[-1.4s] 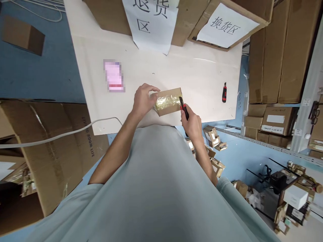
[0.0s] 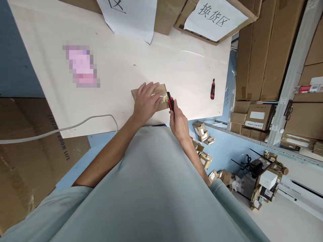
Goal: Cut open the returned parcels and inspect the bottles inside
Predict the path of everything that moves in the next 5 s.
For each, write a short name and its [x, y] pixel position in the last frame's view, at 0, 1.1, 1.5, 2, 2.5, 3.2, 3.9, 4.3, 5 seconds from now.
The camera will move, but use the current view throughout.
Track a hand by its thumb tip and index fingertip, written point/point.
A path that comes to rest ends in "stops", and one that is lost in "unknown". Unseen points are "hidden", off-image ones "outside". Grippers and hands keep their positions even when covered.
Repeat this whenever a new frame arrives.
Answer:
small taped cardboard parcel: [152, 99] [152, 98] [153, 98] [155, 100] [151, 102] [143, 104] [163, 105] stops
red and black utility knife: [171, 103] [171, 110] [172, 108] [173, 115] [179, 101] [168, 99] [162, 109] [160, 109] [164, 109]
left hand: [163, 97]/[165, 92] [163, 99]/[168, 94] [163, 97]/[166, 92] [162, 97]/[164, 92] [152, 102]/[152, 96] [135, 114]/[119, 102] [150, 109]/[148, 103] stops
right hand: [172, 112]/[174, 97] [171, 118]/[168, 100] [172, 119]/[168, 102] [174, 121]/[170, 108] [180, 105]/[176, 105] [167, 100]/[165, 102] [166, 113]/[162, 106] [163, 112]/[159, 105] [177, 109]/[164, 105]

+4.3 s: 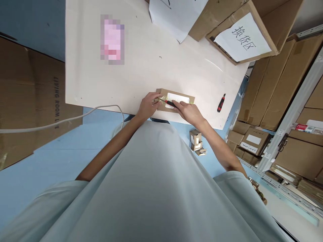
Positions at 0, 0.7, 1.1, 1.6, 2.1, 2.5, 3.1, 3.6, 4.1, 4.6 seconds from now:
small taped cardboard parcel: [176, 101] [176, 103] [176, 101] [176, 101] [176, 102] [177, 102] [175, 101] [166, 99] [162, 97] [164, 94]
red and black utility knife: [172, 104] [176, 105] [197, 110] [176, 102] [186, 105] [199, 109] [196, 109] [183, 109] [178, 103] [169, 92]
left hand: [164, 101]/[163, 96] [162, 103]/[162, 97] [162, 101]/[160, 95] [163, 100]/[160, 95] [163, 100]/[160, 95] [163, 101]/[161, 96] [164, 99]/[159, 95] [146, 93]/[140, 88] [139, 88]/[136, 86] [148, 100]/[148, 97]
right hand: [175, 108]/[172, 100] [188, 109]/[177, 102] [201, 114]/[196, 107] [182, 106]/[176, 99] [199, 109]/[188, 103] [205, 113]/[200, 107] [198, 111]/[194, 107] [184, 111]/[179, 106] [180, 106]/[174, 97] [168, 99]/[168, 87]

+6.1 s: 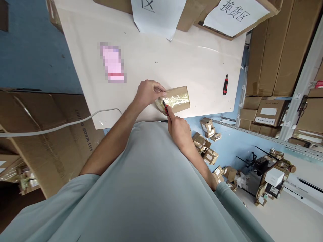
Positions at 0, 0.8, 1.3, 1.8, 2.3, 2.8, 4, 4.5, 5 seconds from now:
small taped cardboard parcel: [173, 99] [173, 99] [176, 97] [176, 97] [174, 99] [175, 98] [169, 101] [159, 103] [176, 93]
red and black utility knife: [166, 109] [166, 109] [203, 105] [204, 99] [201, 107] [200, 105] [206, 93] [205, 97] [205, 97]
left hand: [168, 93]/[165, 92] [165, 91]/[164, 91] [172, 89]/[173, 89] [186, 97]/[187, 99] [186, 98]/[188, 99] [185, 97]/[187, 98] [172, 105]/[177, 97] [160, 111]/[159, 100] [162, 96]/[154, 90]
right hand: [168, 119]/[168, 104] [172, 123]/[167, 108] [196, 113]/[195, 102] [195, 111]/[194, 96] [196, 116]/[192, 98] [196, 117]/[195, 101] [198, 98]/[200, 92] [176, 93]/[170, 94] [194, 95]/[190, 94]

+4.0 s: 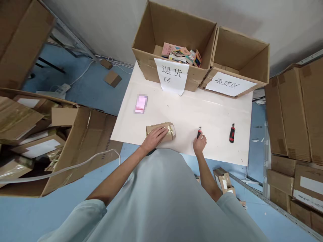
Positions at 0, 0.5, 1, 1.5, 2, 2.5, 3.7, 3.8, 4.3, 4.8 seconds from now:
small taped cardboard parcel: [161, 132] [155, 132] [172, 128] [172, 128] [171, 130] [172, 127] [172, 131] stops
white translucent packing wrap: hidden hidden hidden [171, 129] [171, 129] [171, 129] [173, 128] [173, 128] [178, 127] [193, 98]
left hand: [163, 135]/[169, 130] [149, 137]/[152, 129] [158, 127]/[156, 122] [164, 131]/[161, 131] [160, 135]/[158, 132] [162, 137]/[169, 133] [171, 133]/[171, 125] [170, 131]/[172, 128] [175, 129]/[178, 127] [190, 104]/[194, 99]
right hand: [197, 138]/[201, 133] [174, 128]/[172, 129] [188, 133]/[188, 132] [184, 133]/[188, 131] [185, 125]/[183, 124] [184, 121]/[183, 120] [179, 134]/[179, 126] [178, 133]/[176, 128] [178, 131]/[177, 127] [192, 105]/[193, 99]

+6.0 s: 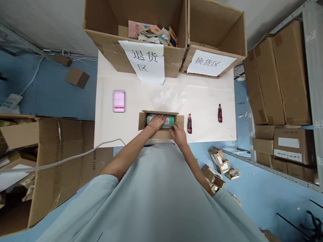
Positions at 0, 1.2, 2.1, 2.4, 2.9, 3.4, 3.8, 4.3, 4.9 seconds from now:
green product box: [162, 121] [163, 107] [179, 117] [187, 113] [200, 116] [205, 118] [202, 121] [196, 127] [197, 130]
left hand: [160, 125]/[165, 118] [168, 107]/[160, 104] [180, 102]/[174, 95] [191, 103]/[182, 94] [208, 104]/[201, 105] [209, 102]/[200, 103] [205, 104]/[198, 110] [197, 114]/[194, 115] [187, 119]/[189, 115]
right hand: [171, 129]/[169, 124] [158, 126]/[172, 109] [188, 127]/[181, 126] [187, 131]/[192, 117] [194, 130]/[194, 122] [202, 130]/[197, 124] [198, 134]/[195, 127] [197, 139]/[193, 131] [204, 138]/[196, 134]

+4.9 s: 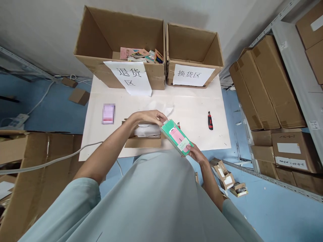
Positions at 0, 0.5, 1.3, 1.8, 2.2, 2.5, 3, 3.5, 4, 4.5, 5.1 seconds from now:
green product box: [177, 138] [185, 129] [187, 127] stops
cream bottle with pale blue lid: hidden [157, 102] [172, 118] [175, 121] [174, 120] [173, 119] [177, 118] [173, 119] [175, 123] [173, 123] [173, 125]
left hand: [164, 126]/[168, 123] [148, 86]/[149, 91] [172, 102]/[169, 100] [166, 97]/[171, 105] [170, 108]/[169, 102] [173, 110]/[168, 101] [170, 106]/[170, 102] [176, 114]/[170, 96] [182, 129]/[177, 106] [178, 119]/[174, 103] [170, 115]/[165, 112]
right hand: [186, 146]/[180, 142] [185, 140]/[188, 135] [171, 133]/[182, 121] [183, 130]/[175, 130] [184, 127]/[173, 129] [171, 135]/[182, 122] [183, 127]/[175, 129] [174, 132]/[173, 126] [172, 129]/[179, 118] [171, 136]/[175, 126] [182, 127]/[175, 132]

